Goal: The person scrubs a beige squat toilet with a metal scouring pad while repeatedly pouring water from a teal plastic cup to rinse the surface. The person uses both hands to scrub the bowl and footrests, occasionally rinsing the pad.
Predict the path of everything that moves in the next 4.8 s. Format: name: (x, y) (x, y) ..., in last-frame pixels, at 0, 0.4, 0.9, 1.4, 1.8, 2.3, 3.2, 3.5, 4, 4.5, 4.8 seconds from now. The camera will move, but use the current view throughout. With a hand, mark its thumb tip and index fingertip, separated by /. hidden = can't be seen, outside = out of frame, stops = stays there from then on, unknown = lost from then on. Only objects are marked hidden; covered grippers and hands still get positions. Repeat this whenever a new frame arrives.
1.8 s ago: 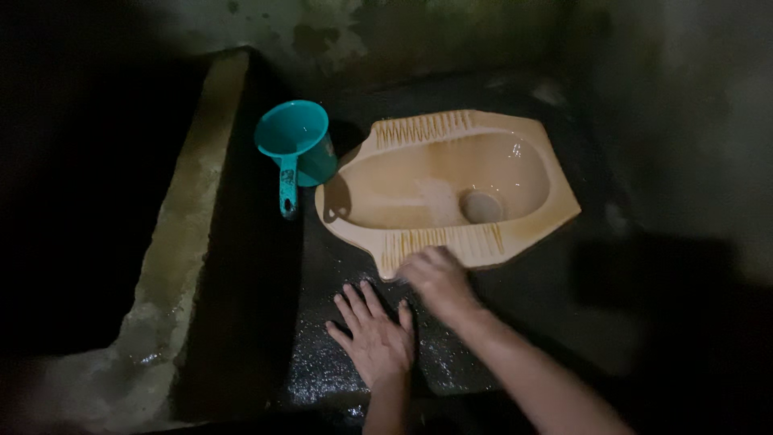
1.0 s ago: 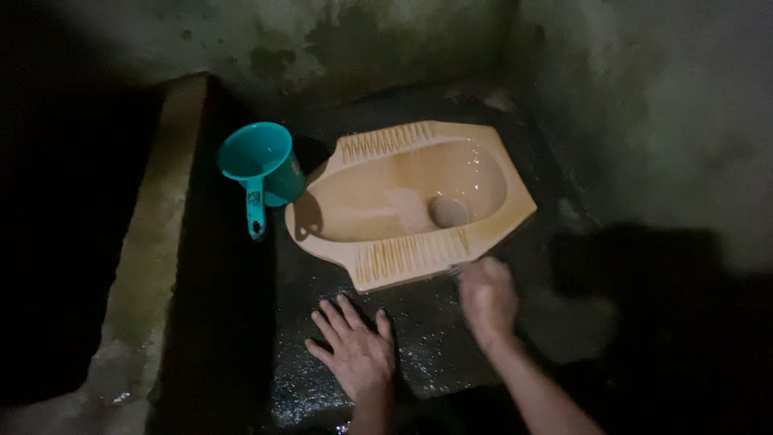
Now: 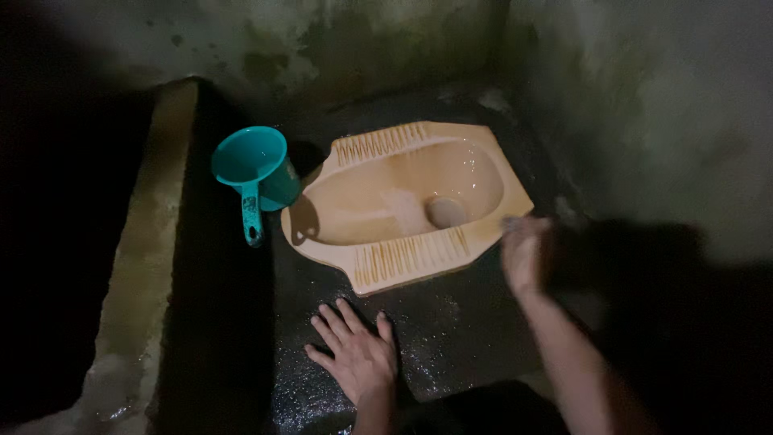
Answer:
metal scouring pad: (510, 225) (484, 258) (425, 285) (397, 294) (374, 288) (455, 270) (506, 246) (504, 244) (522, 238) (487, 253) (518, 230)
left hand: (377, 316)/(336, 303) (381, 315)/(339, 301) (379, 313)/(336, 299) (379, 315)/(334, 300) (378, 315)/(335, 299) (378, 315)/(335, 301) (381, 317)/(339, 305) (383, 318)/(339, 304) (443, 277)/(403, 255) stops
right hand: (532, 219)/(515, 220) (490, 270)/(486, 269) (438, 284)/(427, 279) (410, 296)/(396, 289) (391, 292)/(376, 288) (467, 269)/(451, 269) (510, 268)/(525, 219) (516, 248)/(521, 225) (527, 243)/(539, 232) (494, 263)/(493, 260) (523, 240)/(528, 226)

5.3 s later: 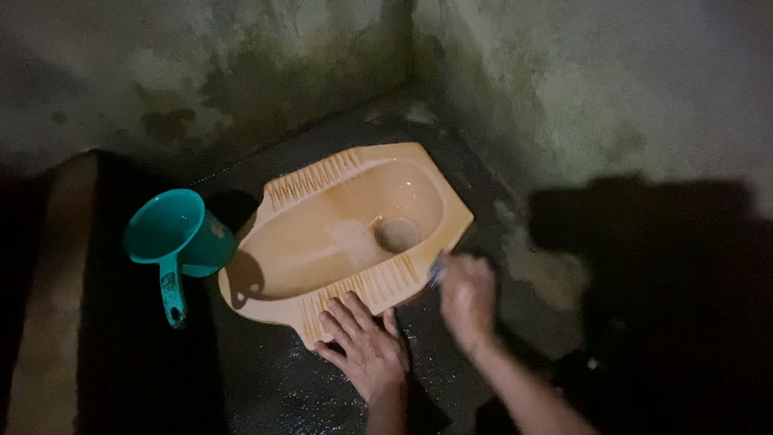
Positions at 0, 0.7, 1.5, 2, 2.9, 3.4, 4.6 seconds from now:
metal scouring pad: (438, 268) (455, 231) (440, 256) (435, 263) (461, 225) (465, 219) (451, 234)
right hand: (447, 270)/(444, 256) (463, 238)/(461, 220) (450, 262)/(439, 246) (451, 255)/(442, 245) (468, 228)/(465, 212) (474, 227)/(471, 212) (467, 240)/(452, 221)

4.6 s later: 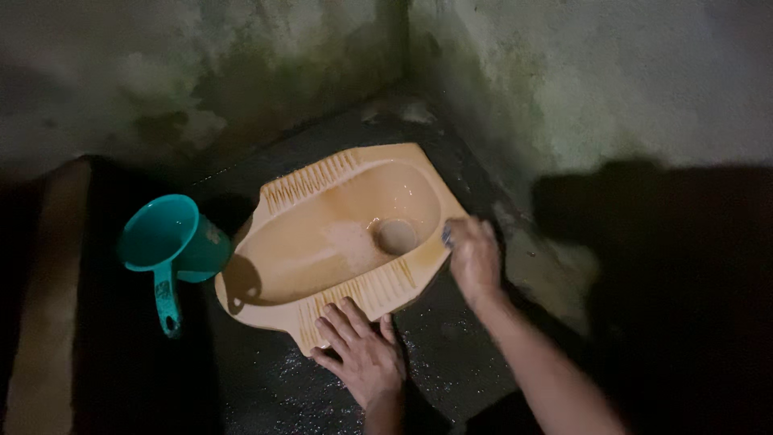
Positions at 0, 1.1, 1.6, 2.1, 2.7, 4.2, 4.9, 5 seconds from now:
metal scouring pad: (449, 236) (424, 249) (435, 244) (435, 243) (436, 247) (396, 281) (440, 229) (427, 246)
right hand: (466, 242)/(451, 222) (427, 246)/(430, 237) (444, 246)/(438, 228) (442, 248)/(438, 233) (443, 250)/(440, 234) (402, 287)/(397, 277) (448, 232)/(441, 221) (435, 254)/(429, 242)

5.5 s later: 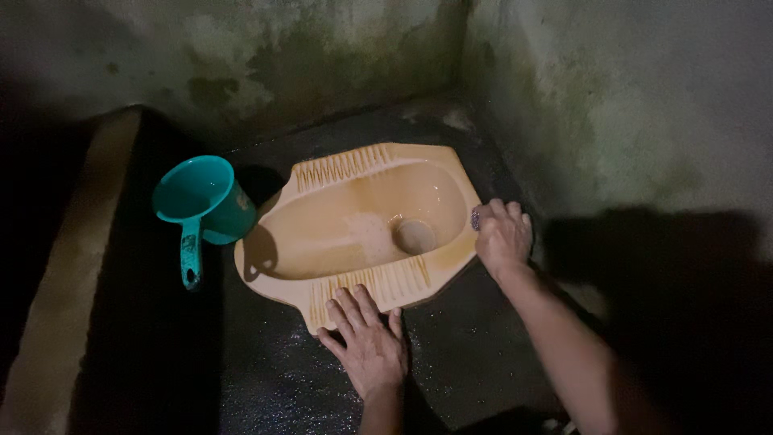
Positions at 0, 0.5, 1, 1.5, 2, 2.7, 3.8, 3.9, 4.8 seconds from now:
metal scouring pad: (477, 220) (463, 243) (433, 281) (470, 231) (474, 228) (474, 220) (478, 233) (476, 223) (468, 209)
right hand: (486, 222)/(477, 210) (474, 248)/(462, 233) (445, 287)/(436, 265) (472, 233)/(469, 223) (484, 229)/(473, 217) (483, 222)/(472, 209) (488, 237)/(481, 221) (483, 229)/(477, 217) (477, 214)/(471, 204)

